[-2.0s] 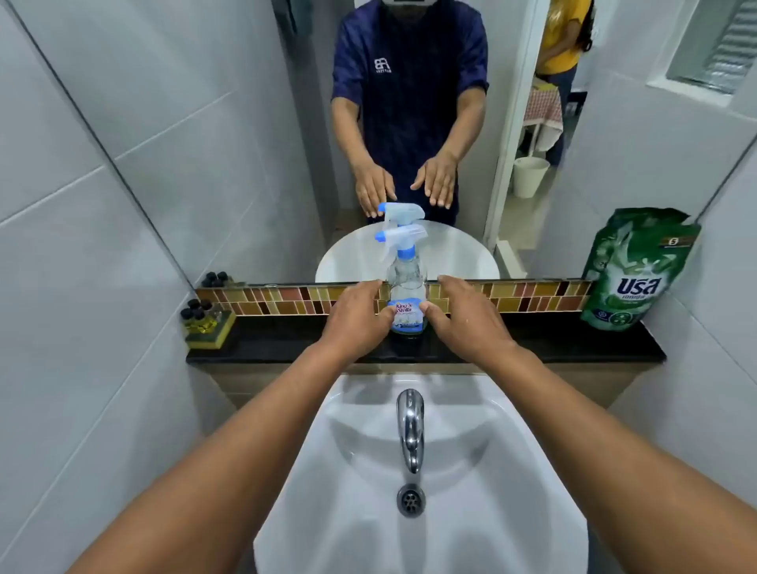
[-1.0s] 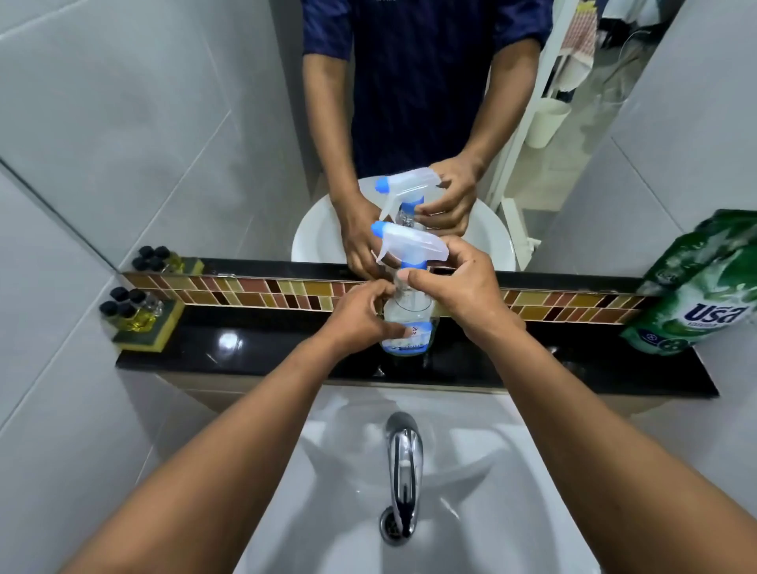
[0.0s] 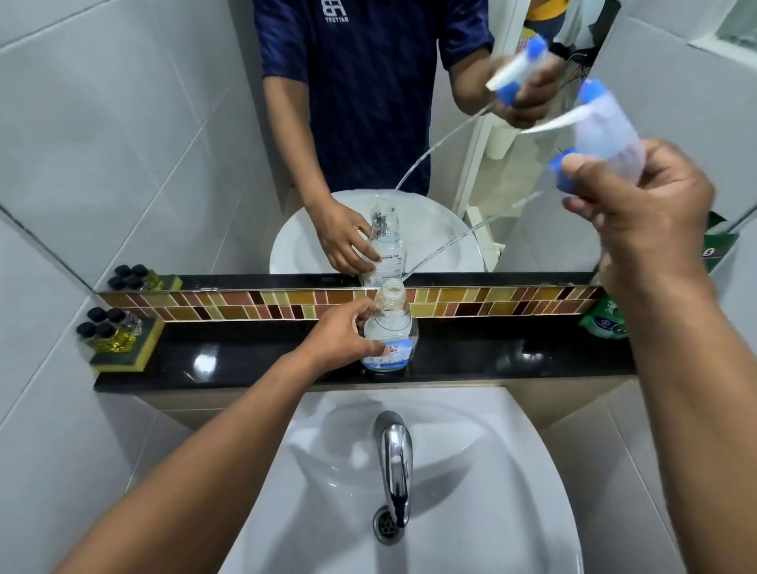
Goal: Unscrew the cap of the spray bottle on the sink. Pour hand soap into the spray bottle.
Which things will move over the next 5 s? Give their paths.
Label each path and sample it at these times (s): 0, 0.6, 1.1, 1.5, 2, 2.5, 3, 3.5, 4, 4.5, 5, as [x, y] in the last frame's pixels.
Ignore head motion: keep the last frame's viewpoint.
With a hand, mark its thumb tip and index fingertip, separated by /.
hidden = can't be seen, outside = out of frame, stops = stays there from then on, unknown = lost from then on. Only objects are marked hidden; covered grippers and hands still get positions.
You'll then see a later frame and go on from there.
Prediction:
white and blue trigger spray cap: [598, 140] [475, 326] [451, 333] [451, 339] stops
green soap refill pouch: [608, 317] [608, 317] [608, 317] [608, 317] [608, 317] [682, 288] [654, 325] [638, 326] [645, 321] [604, 239] [559, 246]
left hand: [387, 353]/[382, 316] [382, 357]/[383, 319] [397, 348]/[392, 313] [383, 366]/[367, 354] [622, 300]/[618, 291] [681, 252]/[666, 250] [703, 258]/[688, 255] [570, 229]/[554, 225] [727, 121]/[683, 87] [620, 75]/[575, 37] [452, 197]/[421, 191]
right hand: [570, 160]/[597, 159] [459, 328]/[464, 336] [442, 335]/[461, 351] [512, 336]/[519, 336] [709, 299]/[705, 291] [714, 291]/[703, 285] [678, 330]/[682, 318] [697, 308]/[695, 301] [580, 370]/[570, 342] [584, 359]/[572, 359] [637, 313]/[644, 316]

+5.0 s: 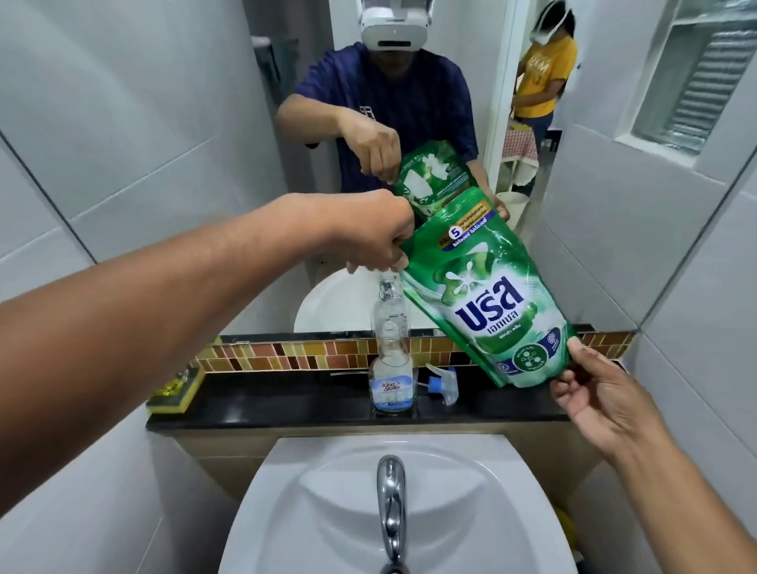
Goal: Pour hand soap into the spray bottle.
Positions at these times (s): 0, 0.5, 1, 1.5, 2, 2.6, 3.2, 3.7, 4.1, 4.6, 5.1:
green soap refill pouch: [485, 291] [472, 298] [467, 299] [466, 294] [463, 291] [463, 288] [463, 285] [464, 282] [462, 279] stops
left hand: [399, 261]/[377, 258] [389, 293]/[368, 293] [383, 308]/[369, 312] [381, 311]/[369, 316] [380, 310]/[380, 312] stops
right hand: [563, 342]/[566, 344] [553, 315]/[554, 315] [546, 296]/[550, 302] [543, 284]/[546, 289] [541, 274]/[543, 281] [535, 264]/[541, 272] [530, 255]/[538, 267] [533, 249]/[537, 267] [529, 240]/[532, 259] [528, 235]/[532, 253] [529, 233]/[529, 250]

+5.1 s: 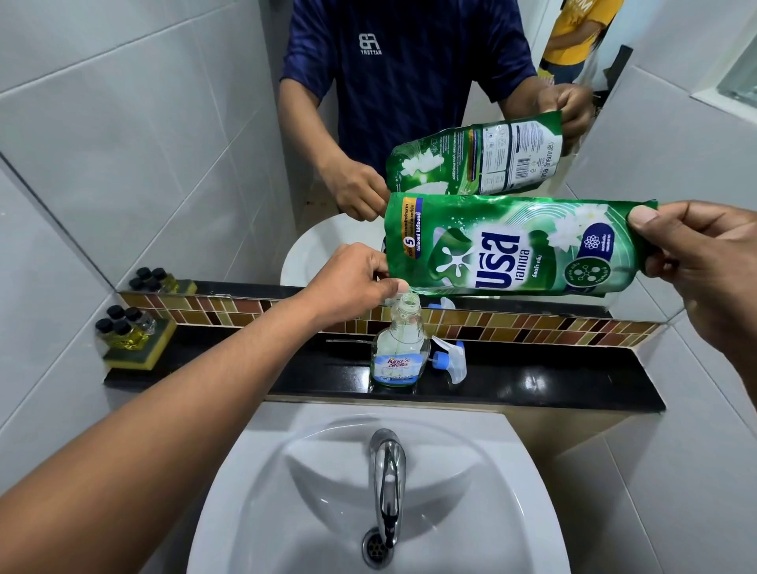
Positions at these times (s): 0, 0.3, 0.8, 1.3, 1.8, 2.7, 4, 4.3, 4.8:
green soap refill pouch: [511, 245] [510, 243] [511, 241] [508, 240] [507, 238] [505, 234] [503, 226] stops
right hand: [633, 206]/[632, 230] [633, 201]/[632, 226] [636, 197]/[634, 221] [634, 192]/[634, 220] [645, 183]/[634, 214] [646, 173]/[634, 204] [648, 153]/[632, 188] [651, 149]/[629, 185] [653, 140]/[632, 176]

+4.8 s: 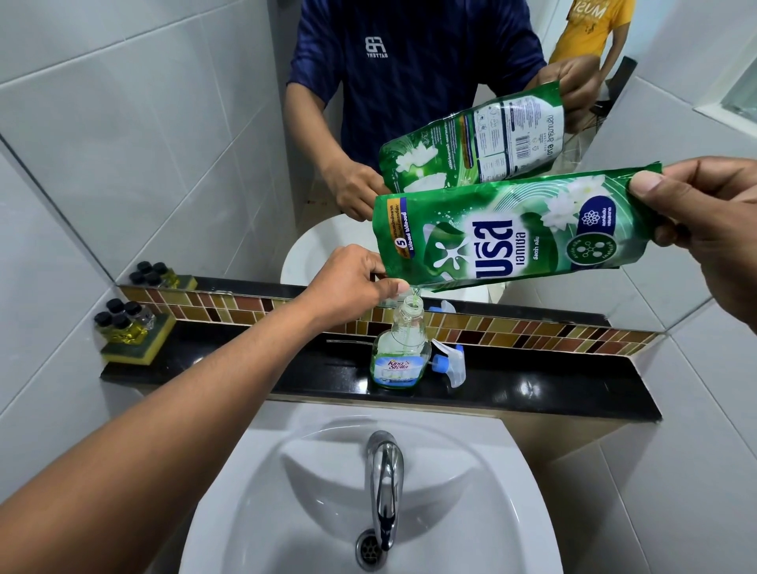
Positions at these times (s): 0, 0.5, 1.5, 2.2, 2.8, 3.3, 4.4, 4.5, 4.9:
green soap refill pouch: [509, 228] [507, 225] [506, 225] [505, 221] [505, 219] [513, 248] [643, 319] [681, 330] [687, 337]
left hand: [404, 285]/[404, 279] [405, 285]/[404, 279] [405, 287]/[406, 278] [405, 287]/[406, 280] [405, 287]/[402, 283] [404, 292]/[403, 288] [621, 253]/[612, 252] [655, 267]/[647, 267] [679, 295]/[672, 296]
right hand: [667, 153]/[643, 188] [667, 145]/[643, 181] [669, 142]/[641, 181] [669, 132]/[643, 169] [664, 132]/[638, 166] [663, 202]/[638, 232] [628, 380]/[637, 372] [647, 381]/[653, 374] [643, 367]/[644, 364]

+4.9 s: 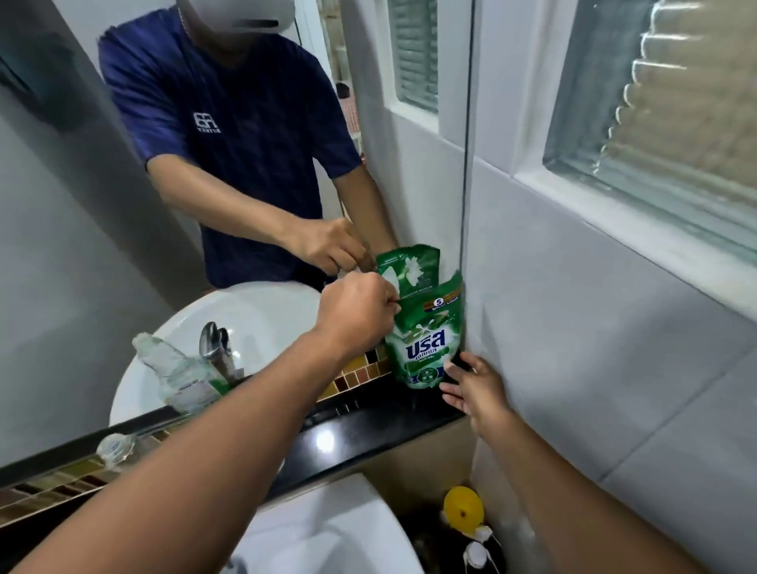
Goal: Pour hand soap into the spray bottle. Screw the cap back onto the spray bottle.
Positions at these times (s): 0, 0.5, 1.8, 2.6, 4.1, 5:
clear spray bottle with blue label: [132, 453] [132, 453] [152, 479] [166, 477] [136, 527] outside
white and blue trigger spray cap: hidden hidden [270, 423] [191, 337] [3, 451] outside
left hand: [394, 302]/[397, 301] [348, 359]/[343, 339] [145, 491]/[125, 461] [154, 483]/[143, 452] [127, 570]/[124, 517] outside
right hand: [445, 363]/[458, 353] [419, 397]/[428, 377] [254, 422]/[282, 441] [171, 368]/[228, 312] [5, 508]/[15, 464] outside

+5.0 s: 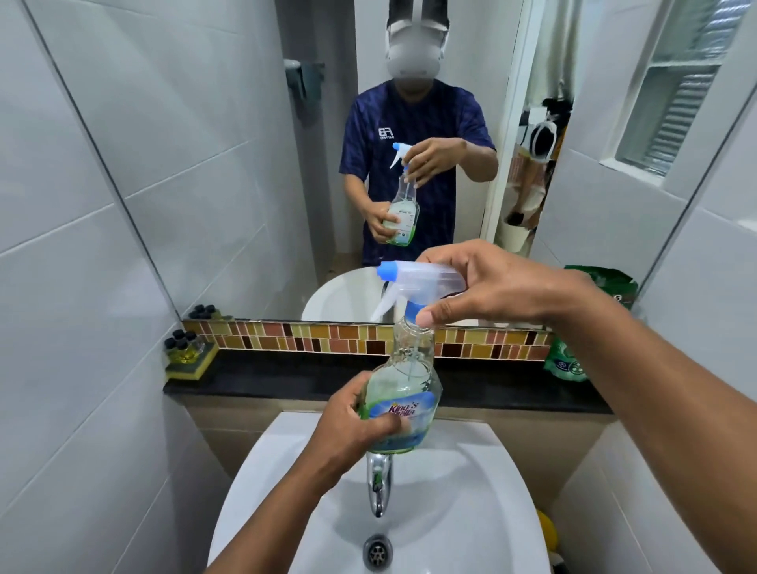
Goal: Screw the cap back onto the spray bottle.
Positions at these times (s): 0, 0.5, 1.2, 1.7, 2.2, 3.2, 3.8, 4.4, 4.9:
clear spray bottle with blue label: [403, 394] [409, 402] [413, 405] [403, 395] [399, 396] [391, 391] stops
white and blue trigger spray cap: [421, 285] [427, 292] [431, 292] [417, 289] [412, 288] [399, 277] [390, 270] stops
left hand: [401, 429]/[400, 385] [407, 438]/[405, 392] [412, 442]/[408, 395] [402, 430]/[397, 385] [398, 431]/[394, 386] [392, 426]/[386, 379] stops
right hand: [423, 323]/[414, 301] [420, 342]/[418, 306] [425, 338]/[421, 309] [421, 328]/[404, 303] [411, 327]/[405, 300] [400, 320]/[395, 290] [395, 316]/[376, 267] [390, 309]/[376, 264] [396, 311]/[373, 270]

